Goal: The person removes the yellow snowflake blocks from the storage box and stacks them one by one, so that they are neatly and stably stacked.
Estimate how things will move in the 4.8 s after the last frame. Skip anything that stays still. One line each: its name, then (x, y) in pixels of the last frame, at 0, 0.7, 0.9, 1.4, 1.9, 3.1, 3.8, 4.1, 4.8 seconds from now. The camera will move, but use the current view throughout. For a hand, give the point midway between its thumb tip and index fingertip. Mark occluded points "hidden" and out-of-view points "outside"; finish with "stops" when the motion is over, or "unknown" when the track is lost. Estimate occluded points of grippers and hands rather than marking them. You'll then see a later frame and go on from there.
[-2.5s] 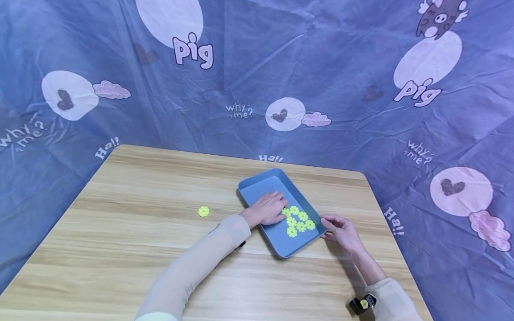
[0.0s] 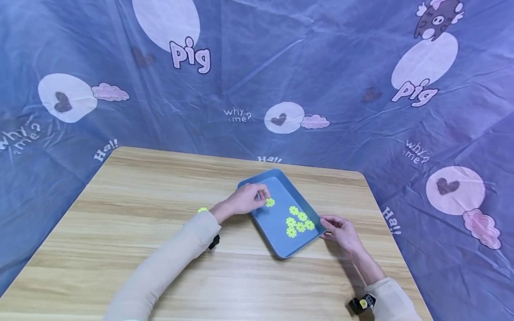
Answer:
yellow snowflake block: (270, 202) (244, 202) (238, 201) (219, 201) (207, 207) (205, 215) stops
left hand: (271, 202) (246, 202) (238, 201) (218, 201) (206, 208) (203, 216) (203, 217) (202, 215) (215, 207)

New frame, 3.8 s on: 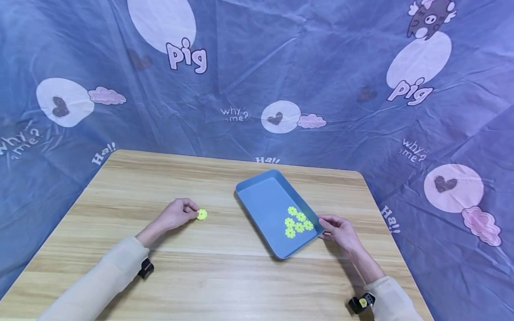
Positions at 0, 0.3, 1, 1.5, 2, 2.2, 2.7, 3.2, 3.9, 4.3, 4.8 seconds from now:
left hand: (200, 215) (200, 213) (212, 205) (247, 211) (273, 220) (281, 223) (293, 224) (297, 221) (297, 223) (297, 224) (292, 221)

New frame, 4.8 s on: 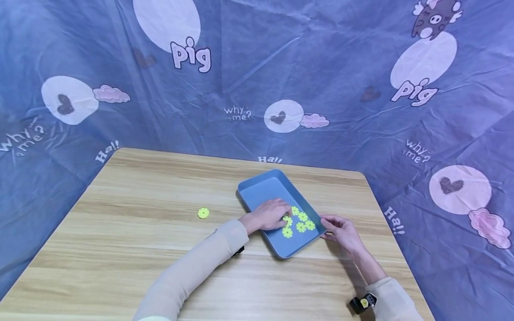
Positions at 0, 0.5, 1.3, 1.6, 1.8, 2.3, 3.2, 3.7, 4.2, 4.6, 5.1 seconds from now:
yellow snowflake block: (288, 221) (287, 222) (274, 209) (269, 206) (265, 204) (242, 198) (206, 197) (201, 203) (202, 205) stops
left hand: (295, 222) (292, 222) (277, 210) (271, 206) (267, 206) (243, 198) (205, 198) (200, 203) stops

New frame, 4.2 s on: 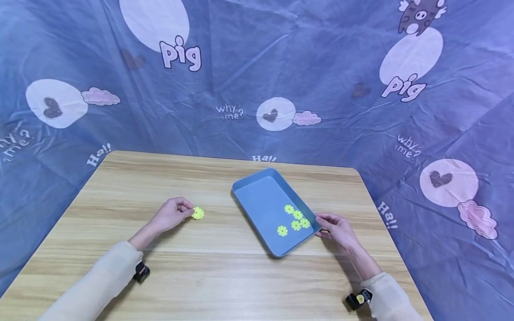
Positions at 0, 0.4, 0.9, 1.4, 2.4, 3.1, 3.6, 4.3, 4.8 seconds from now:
left hand: (196, 213) (197, 213) (198, 213) (197, 212) (227, 205) (266, 220) (285, 231) (289, 234) (290, 235)

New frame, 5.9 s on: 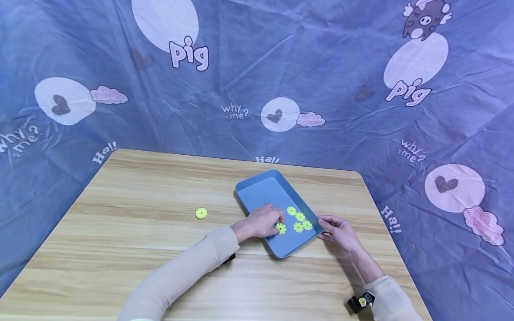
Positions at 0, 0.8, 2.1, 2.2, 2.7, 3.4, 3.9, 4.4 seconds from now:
yellow snowflake block: (280, 228) (273, 219) (246, 199) (242, 199) (223, 197) (203, 196) (199, 204) (201, 207)
left hand: (286, 231) (277, 221) (248, 201) (244, 201) (225, 199) (204, 197) (200, 206) (200, 208)

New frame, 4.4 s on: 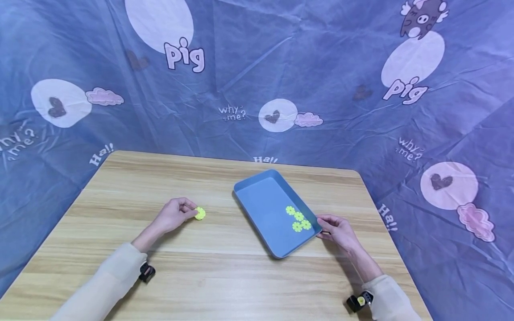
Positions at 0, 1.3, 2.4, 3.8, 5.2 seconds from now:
left hand: (199, 213) (198, 201) (251, 204) (288, 214) (296, 210)

